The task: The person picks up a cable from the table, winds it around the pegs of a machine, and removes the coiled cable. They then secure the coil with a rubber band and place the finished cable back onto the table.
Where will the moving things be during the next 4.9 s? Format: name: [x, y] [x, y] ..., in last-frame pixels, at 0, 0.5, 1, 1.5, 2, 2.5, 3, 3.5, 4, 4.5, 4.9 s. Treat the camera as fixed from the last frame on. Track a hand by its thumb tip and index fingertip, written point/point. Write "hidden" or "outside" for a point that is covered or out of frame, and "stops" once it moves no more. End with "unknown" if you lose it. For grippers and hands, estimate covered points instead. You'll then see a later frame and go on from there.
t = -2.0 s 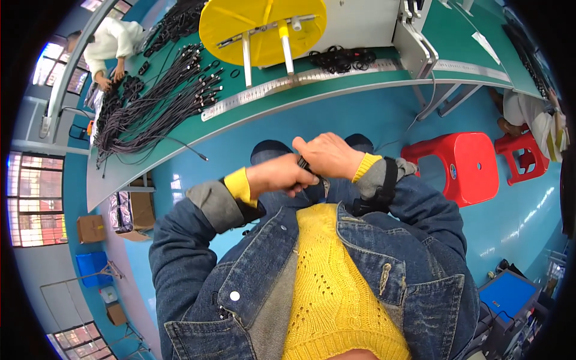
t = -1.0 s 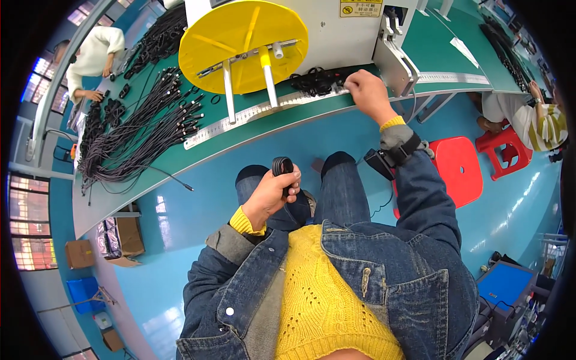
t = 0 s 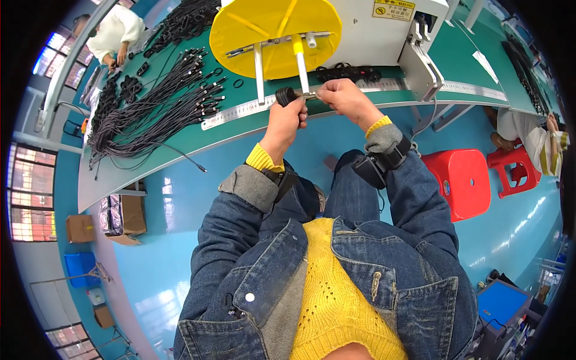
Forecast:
black cable: [287, 98] [281, 116] [279, 118] [296, 150] [280, 146] hidden hidden hidden hidden hidden hidden
black cable: [169, 146] [169, 146] [169, 146] [169, 146] [169, 146] [169, 146] [169, 146] [165, 139] [158, 163] [250, 60] [262, 55]
black rubber band: [311, 94] [297, 121] [295, 115] [308, 134] hidden hidden hidden hidden hidden hidden hidden
left hand: [303, 98]/[304, 99] [294, 116]/[295, 116] [289, 120]/[292, 122] [306, 164]/[306, 160] [294, 173]/[302, 147] [311, 180]/[301, 176] [146, 121]/[146, 110] [168, 143]/[168, 136] [265, 179]/[264, 158] [244, 66]/[244, 61] [253, 63]/[252, 58]
right hand: [318, 94]/[319, 102] [315, 99]/[312, 104] [303, 117]/[300, 118] [316, 143]/[308, 129] [316, 148]/[313, 149] [283, 169]/[297, 162] [314, 183]/[320, 187] [316, 162]/[317, 160] [336, 133]/[322, 114] [322, 67]/[325, 60] [318, 62]/[328, 68]

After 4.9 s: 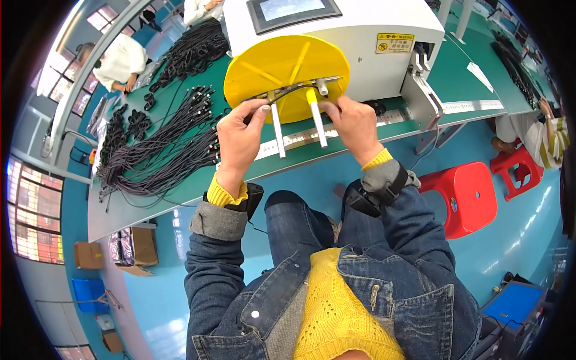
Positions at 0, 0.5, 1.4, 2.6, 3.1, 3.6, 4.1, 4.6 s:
black cable: [273, 100] [259, 110] [298, 114] [300, 110] [310, 117] [318, 202] [314, 230] [316, 213]
left hand: [265, 109]/[264, 103] [253, 118]/[250, 106] [283, 122]/[281, 97] [297, 123]/[274, 93] [303, 126]/[290, 121] [311, 192]/[303, 183] [332, 224]/[329, 229] [326, 224]/[327, 229]
right hand: [326, 103]/[335, 108] [346, 154]/[353, 158] [335, 154]/[341, 152] [300, 122]/[318, 81] [303, 122]/[316, 104] [323, 185]/[326, 173] [326, 210]/[326, 199] [319, 209]/[315, 201]

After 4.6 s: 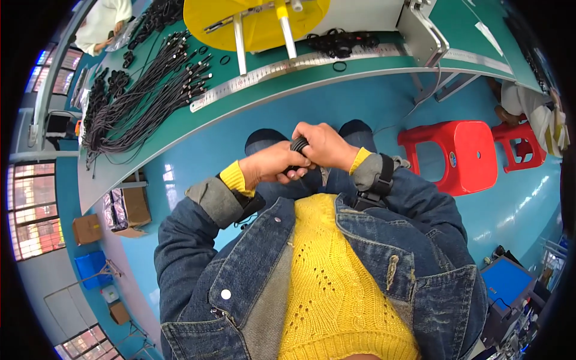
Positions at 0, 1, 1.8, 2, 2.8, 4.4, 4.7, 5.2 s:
black cable: [298, 150] [264, 125] [287, 144] [281, 142] [264, 149] hidden hidden hidden
black cable: hidden hidden hidden hidden hidden [143, 135] [157, 146] [246, 43]
black rubber band: [339, 67] [283, 145] [289, 159] [288, 157] hidden hidden hidden hidden
left hand: [309, 163]/[310, 168] [278, 125]/[279, 131] [300, 152]/[297, 150] [295, 158]/[292, 156] [281, 171]/[282, 153] [144, 131]/[145, 131] [155, 143]/[157, 140] [250, 49]/[249, 41]
right hand: [302, 146]/[298, 138] [299, 166]/[298, 173] [293, 162]/[271, 133] [291, 158]/[272, 124] [285, 130]/[289, 132] [314, 164]/[318, 164] [295, 141]/[292, 128] [317, 48]/[313, 30]

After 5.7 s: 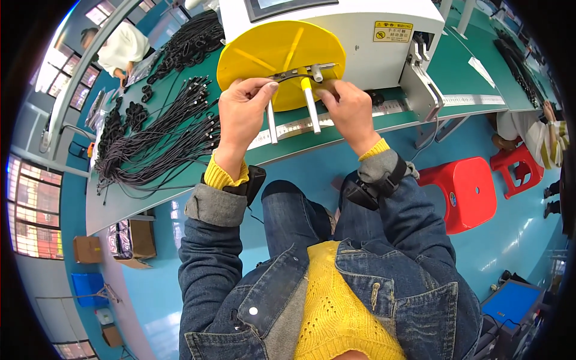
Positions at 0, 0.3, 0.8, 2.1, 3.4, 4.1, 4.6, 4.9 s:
black cable: [275, 83] [260, 93] [274, 96] [294, 99] [310, 197] [311, 210] [298, 197] [291, 167]
left hand: [273, 89]/[272, 84] [254, 102]/[252, 94] [256, 116]/[252, 103] [288, 106]/[270, 81] [318, 189]/[321, 193] [325, 214]/[323, 221] [311, 200]/[310, 205] [304, 165]/[304, 172]
right hand: [324, 93]/[327, 90] [343, 143]/[345, 142] [341, 172]/[342, 172] [299, 122]/[317, 70] [312, 190]/[317, 183] [317, 203]/[313, 199] [352, 124]/[354, 113] [337, 111]/[339, 108]

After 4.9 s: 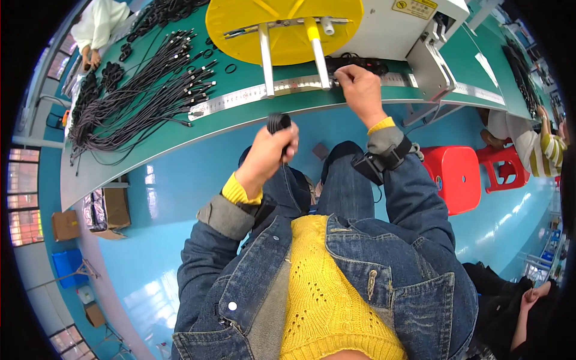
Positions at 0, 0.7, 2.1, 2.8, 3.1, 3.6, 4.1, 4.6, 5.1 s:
black cable: [280, 129] [248, 91] [246, 85] [267, 138] [290, 156] [277, 159] [283, 164] [294, 169] [288, 174]
black rubber band: [337, 81] [276, 96] [310, 92] [288, 166] [293, 145] hidden hidden hidden hidden
left hand: [295, 128]/[295, 136] [270, 87]/[266, 87] [269, 92]/[266, 84] [288, 152]/[285, 145] [304, 176]/[300, 172] [270, 166]/[298, 149] [282, 152]/[297, 164] [303, 190]/[302, 177] [297, 188]/[286, 189]
right hand: [337, 74]/[339, 71] [282, 92]/[283, 89] [314, 92]/[310, 96] [296, 166]/[290, 167] [303, 155]/[297, 142] [301, 137]/[300, 135] [298, 158]/[299, 146] [302, 169]/[296, 156] [280, 157]/[289, 160]

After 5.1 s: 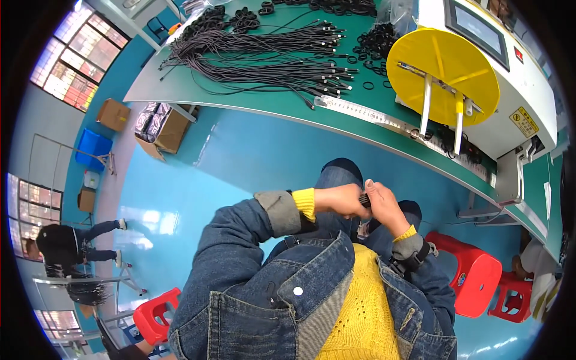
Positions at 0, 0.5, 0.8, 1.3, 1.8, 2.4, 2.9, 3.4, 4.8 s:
black cable: [292, 92] [292, 92] [276, 85] [341, 125] [379, 130] [417, 86] [409, 83] [428, 99] [438, 113]
left hand: [365, 215]/[355, 211] [258, 67]/[253, 61] [274, 82]/[273, 80] [340, 124]/[339, 120] [380, 125]/[378, 130] [414, 89]/[414, 82] [403, 87]/[405, 80] [403, 95]/[407, 84] [435, 116]/[436, 99]
right hand: [369, 182]/[371, 189] [367, 199]/[367, 208] [367, 203]/[369, 207] [389, 178]/[406, 161] [441, 180]/[455, 172] [449, 118]/[455, 122] [446, 147]/[448, 151] [439, 347]/[427, 340] [431, 137]/[457, 119]

